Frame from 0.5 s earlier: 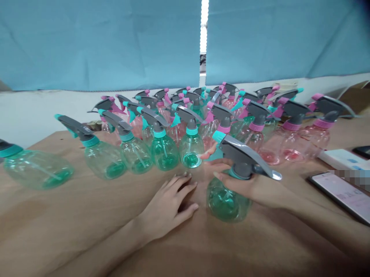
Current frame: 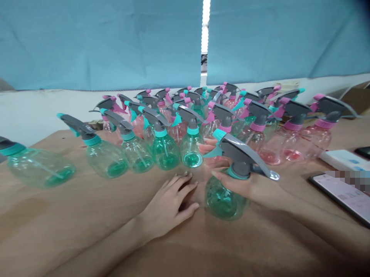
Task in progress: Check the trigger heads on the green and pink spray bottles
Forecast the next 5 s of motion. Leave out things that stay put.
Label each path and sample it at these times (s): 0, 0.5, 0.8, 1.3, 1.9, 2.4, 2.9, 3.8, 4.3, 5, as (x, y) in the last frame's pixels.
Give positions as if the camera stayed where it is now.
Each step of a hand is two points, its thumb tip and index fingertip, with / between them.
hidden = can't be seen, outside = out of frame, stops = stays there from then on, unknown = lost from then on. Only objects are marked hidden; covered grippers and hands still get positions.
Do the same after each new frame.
green spray bottle with grey trigger head: (233, 182) (231, 181) (231, 181) (231, 181) (233, 183) (235, 187) (230, 185) (229, 260) outside (28, 218)
left hand: (196, 206)/(199, 185) (196, 205)/(198, 185) (197, 206)/(199, 185) (197, 206)/(199, 185) (196, 205)/(198, 185) (196, 206)/(198, 185) (203, 219)/(204, 186) outside/(222, 217) outside/(145, 260) (47, 224)/(27, 208)

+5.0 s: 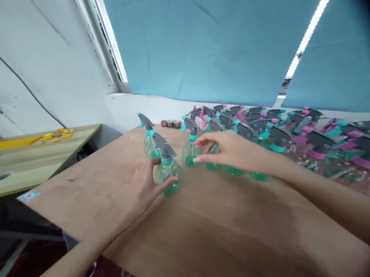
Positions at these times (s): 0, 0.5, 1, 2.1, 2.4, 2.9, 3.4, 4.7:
green spray bottle with grey trigger head: (167, 168) (169, 148) (172, 144) (172, 137) stops
green spray bottle with grey trigger head: (193, 146) (192, 146) (192, 146) (206, 180) (256, 203) (325, 212) (348, 208) (349, 204)
left hand: (174, 175)/(163, 162) (173, 153)/(166, 142) (176, 147)/(168, 137) (213, 205)/(201, 169) (273, 244)/(255, 191) (353, 261)/(320, 196) (333, 251)/(308, 196) (294, 230)/(285, 198)
right hand: (198, 160)/(195, 148) (187, 128)/(195, 126) (189, 127)/(195, 126) (207, 158)/(209, 157) (292, 216)/(277, 193) (351, 192)/(327, 177) (344, 180)/(331, 175) (346, 180)/(328, 176)

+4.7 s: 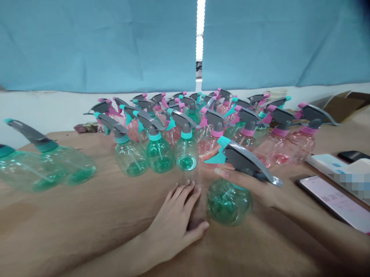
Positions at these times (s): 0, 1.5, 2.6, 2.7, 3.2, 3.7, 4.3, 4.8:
right hand: (217, 171)/(208, 170) (218, 175)/(206, 153) (217, 173)/(216, 169) (217, 172)/(216, 170) (216, 176)/(207, 153) (217, 175)/(208, 151) (214, 180)/(205, 153) (215, 177)/(209, 155)

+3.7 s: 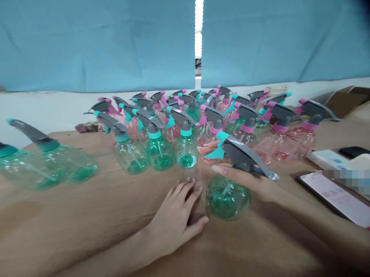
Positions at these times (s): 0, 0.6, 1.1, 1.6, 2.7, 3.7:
right hand: (216, 171)/(207, 148) (213, 176)/(204, 150) (214, 173)/(207, 152) (220, 171)/(206, 169) (215, 173)/(208, 155) (218, 176)/(203, 153)

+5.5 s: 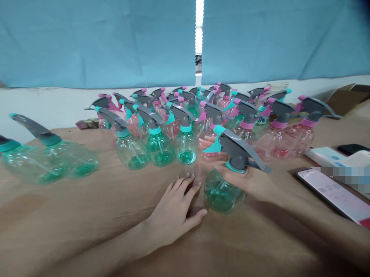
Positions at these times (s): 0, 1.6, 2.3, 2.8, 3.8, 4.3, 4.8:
green spray bottle with grey trigger head: (230, 175) (229, 174) (229, 175) (229, 175) (228, 177) (173, 182) (94, 173)
left hand: (205, 213)/(202, 185) (205, 213)/(202, 185) (204, 212)/(201, 185) (204, 212)/(201, 185) (197, 212)/(196, 188) (148, 235)/(153, 208) (81, 253)/(89, 223)
right hand: (219, 167)/(219, 165) (217, 167)/(212, 161) (216, 168)/(212, 168) (217, 167)/(209, 167) (224, 191)/(226, 164) (163, 200)/(176, 170) (72, 188)/(102, 160)

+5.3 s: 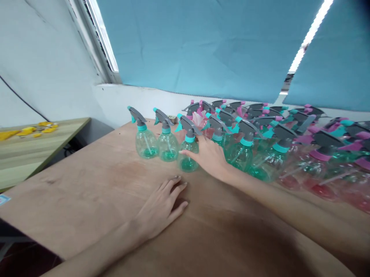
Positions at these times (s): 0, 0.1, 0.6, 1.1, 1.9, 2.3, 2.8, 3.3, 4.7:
green spray bottle with grey trigger head: (190, 148) (189, 147) (189, 143) (191, 139) stops
green spray bottle with grey trigger head: (217, 142) (217, 142) (217, 142) (214, 146) (215, 152) (273, 191) (355, 220) (365, 221) outside
left hand: (186, 203)/(187, 186) (187, 200)/(189, 183) (188, 189)/(189, 179) (209, 163)/(202, 150) (226, 162)/(201, 149) (289, 216)/(246, 182) (348, 241)/(296, 204) (283, 229)/(281, 204) (283, 231)/(280, 206)
right hand: (182, 150)/(195, 142) (183, 148)/(195, 140) (185, 145)/(195, 132) (217, 174)/(211, 164) (255, 192)/(252, 178) (281, 194)/(270, 156) (358, 193)/(334, 172) (350, 192)/(323, 176) (357, 189)/(337, 177)

